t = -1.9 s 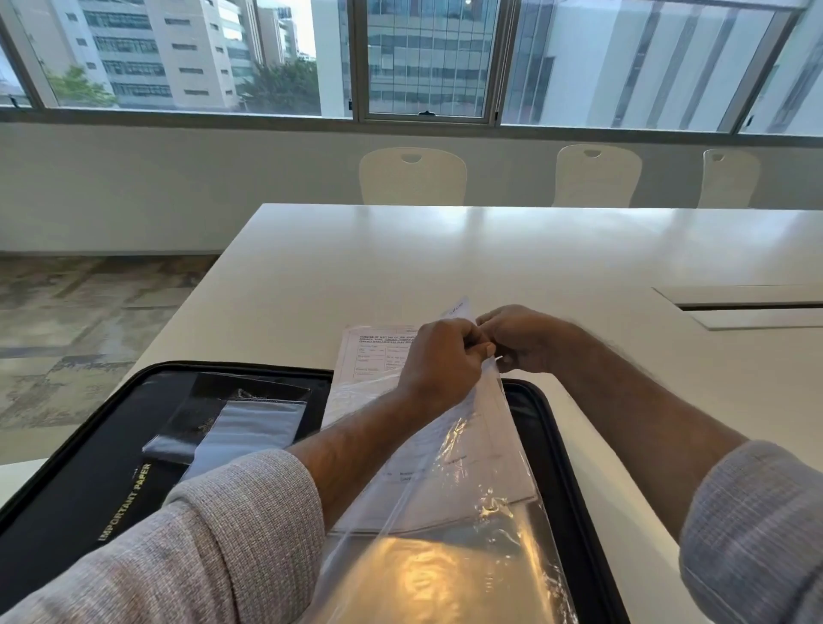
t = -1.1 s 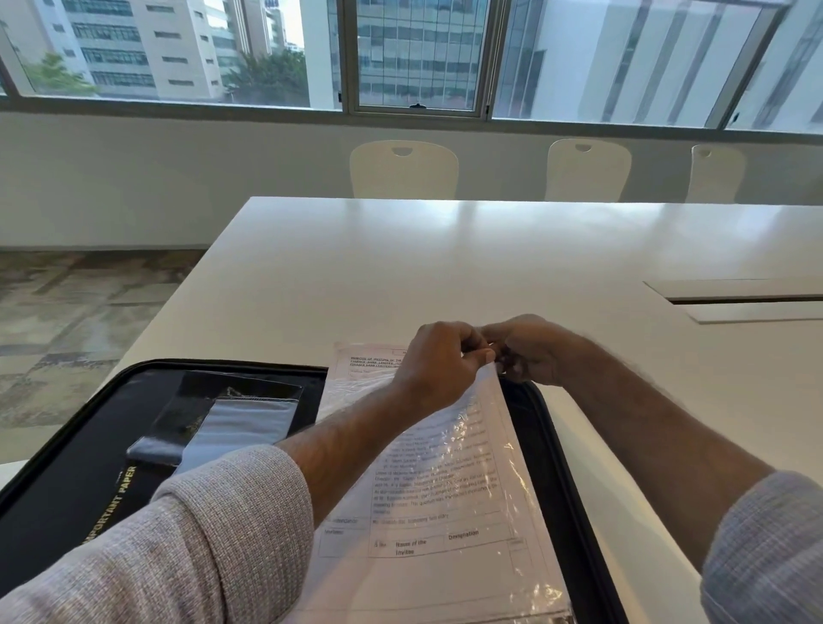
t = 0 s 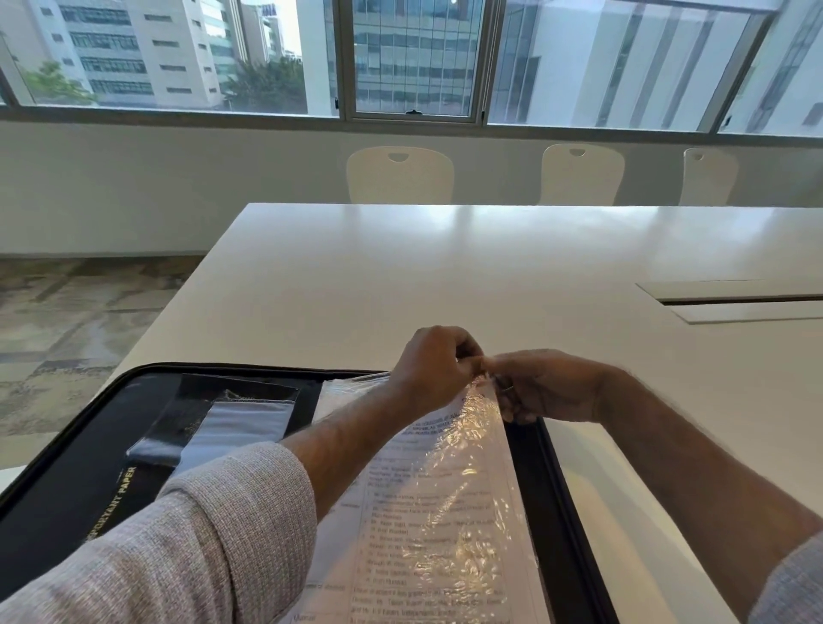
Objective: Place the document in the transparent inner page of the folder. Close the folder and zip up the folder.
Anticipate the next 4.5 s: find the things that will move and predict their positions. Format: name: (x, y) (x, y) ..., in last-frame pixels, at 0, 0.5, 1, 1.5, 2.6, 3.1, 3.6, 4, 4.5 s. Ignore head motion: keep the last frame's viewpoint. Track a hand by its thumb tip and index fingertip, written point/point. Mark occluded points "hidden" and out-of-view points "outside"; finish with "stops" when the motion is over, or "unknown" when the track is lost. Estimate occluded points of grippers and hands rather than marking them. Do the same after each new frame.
printed white paper document: (422, 525) (436, 566) stops
black zippered portfolio folder: (319, 534) (319, 534) (319, 534) (319, 534) (319, 534) (319, 534) (297, 586) outside (450, 598)
left hand: (483, 360)/(480, 359) (354, 412)/(332, 383) (360, 499)/(329, 412) (368, 504)/(326, 419) outside outside outside unknown
right hand: (481, 366)/(476, 392) (478, 462)/(494, 421) (503, 447)/(489, 408) (437, 459)/(456, 400) outside/(472, 511) outside outside outside outside

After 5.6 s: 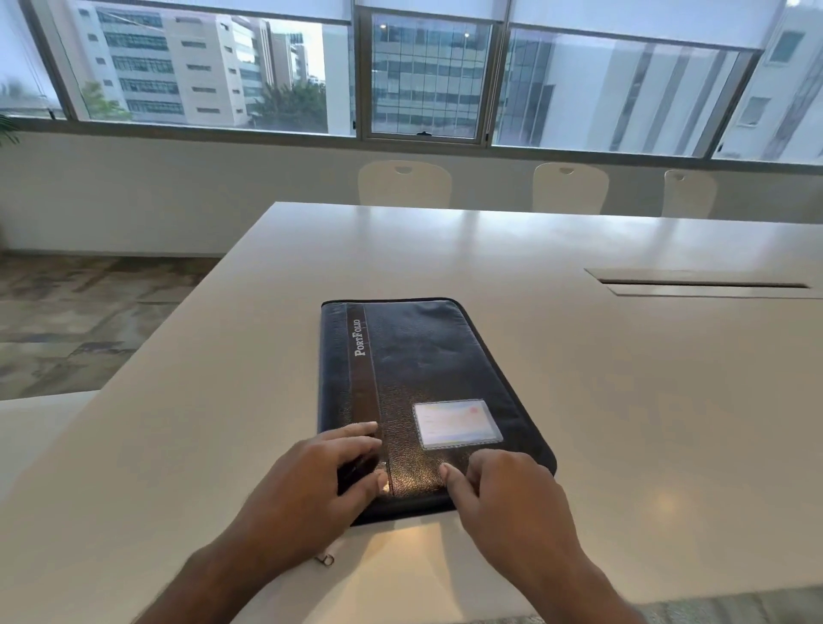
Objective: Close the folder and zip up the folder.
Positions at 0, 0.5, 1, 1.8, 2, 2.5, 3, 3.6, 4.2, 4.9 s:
left hand: (386, 473)/(390, 438) (270, 563)/(326, 520) (287, 550)/(296, 543) (269, 540)/(277, 539) (257, 537)/(264, 534) (404, 446)/(388, 396) (391, 450)/(376, 394) (396, 454)/(379, 395) (442, 386)/(414, 342) (432, 398)/(406, 360)
right hand: (438, 452)/(476, 497) (398, 465)/(409, 493) (287, 576)/(313, 558) (390, 521)/(404, 545) (417, 517)/(433, 540) (416, 518)/(435, 542) (495, 503)/(511, 529) (549, 464)/(553, 479) (549, 464)/(550, 476) (552, 458)/(562, 476)

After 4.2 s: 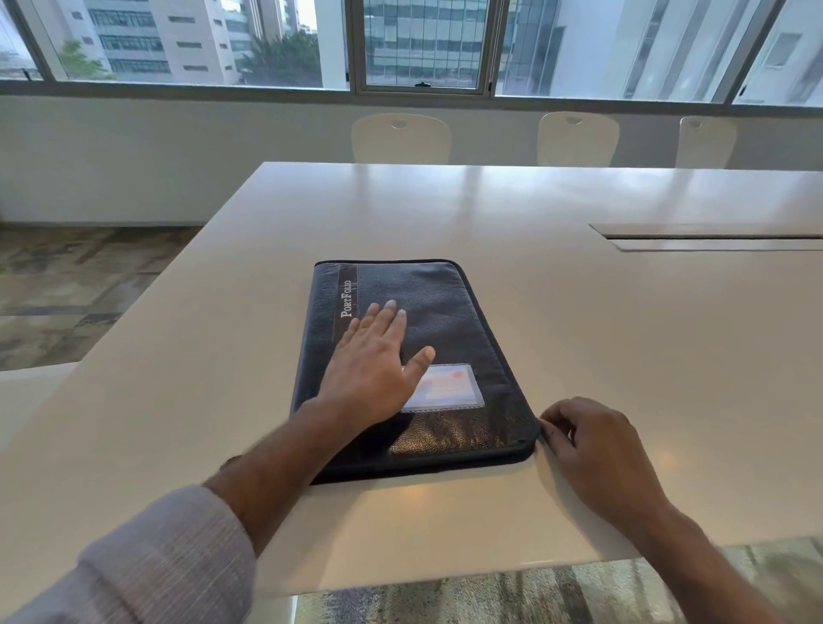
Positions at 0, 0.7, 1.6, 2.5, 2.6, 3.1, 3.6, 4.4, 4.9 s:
black zippered portfolio folder: (405, 358) (398, 358) (399, 359) (397, 356) (397, 357) (397, 360) (394, 363) (396, 375) (400, 378)
left hand: (431, 347)/(402, 302) (421, 359)/(395, 322) (422, 362)/(398, 323) (423, 365)/(400, 326) (422, 366)/(401, 326) (422, 369)/(403, 326) (423, 369)/(404, 320) (422, 293)/(399, 265) (423, 294)/(401, 265)
right hand: (541, 424)/(541, 435) (545, 418)/(554, 435) (511, 357)/(521, 369) (489, 318)/(497, 325) (486, 313)/(495, 320) (474, 297)/(484, 305) (475, 294)/(480, 303) (479, 293)/(486, 302) (471, 273)/(478, 278)

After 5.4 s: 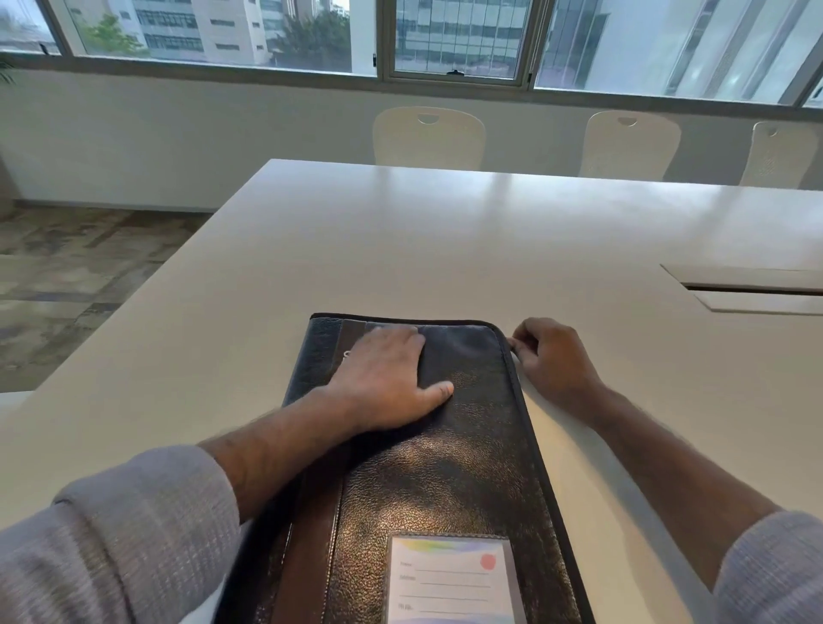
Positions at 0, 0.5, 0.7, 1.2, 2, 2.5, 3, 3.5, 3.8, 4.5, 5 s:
left hand: (454, 379)/(426, 335) (489, 341)/(462, 318) (483, 334)/(452, 314) (483, 333)/(459, 315) (478, 304)/(465, 314) (469, 319)/(459, 319) (452, 308)/(451, 309) (393, 313)/(382, 310) (362, 310)/(351, 309) (316, 311)/(309, 312) (316, 304)/(310, 321)
right hand: (512, 342)/(517, 352) (516, 335)/(522, 343) (508, 332)/(511, 338) (506, 325)/(507, 330) (480, 312)/(466, 303) (488, 325)/(488, 303) (478, 329)/(482, 329) stops

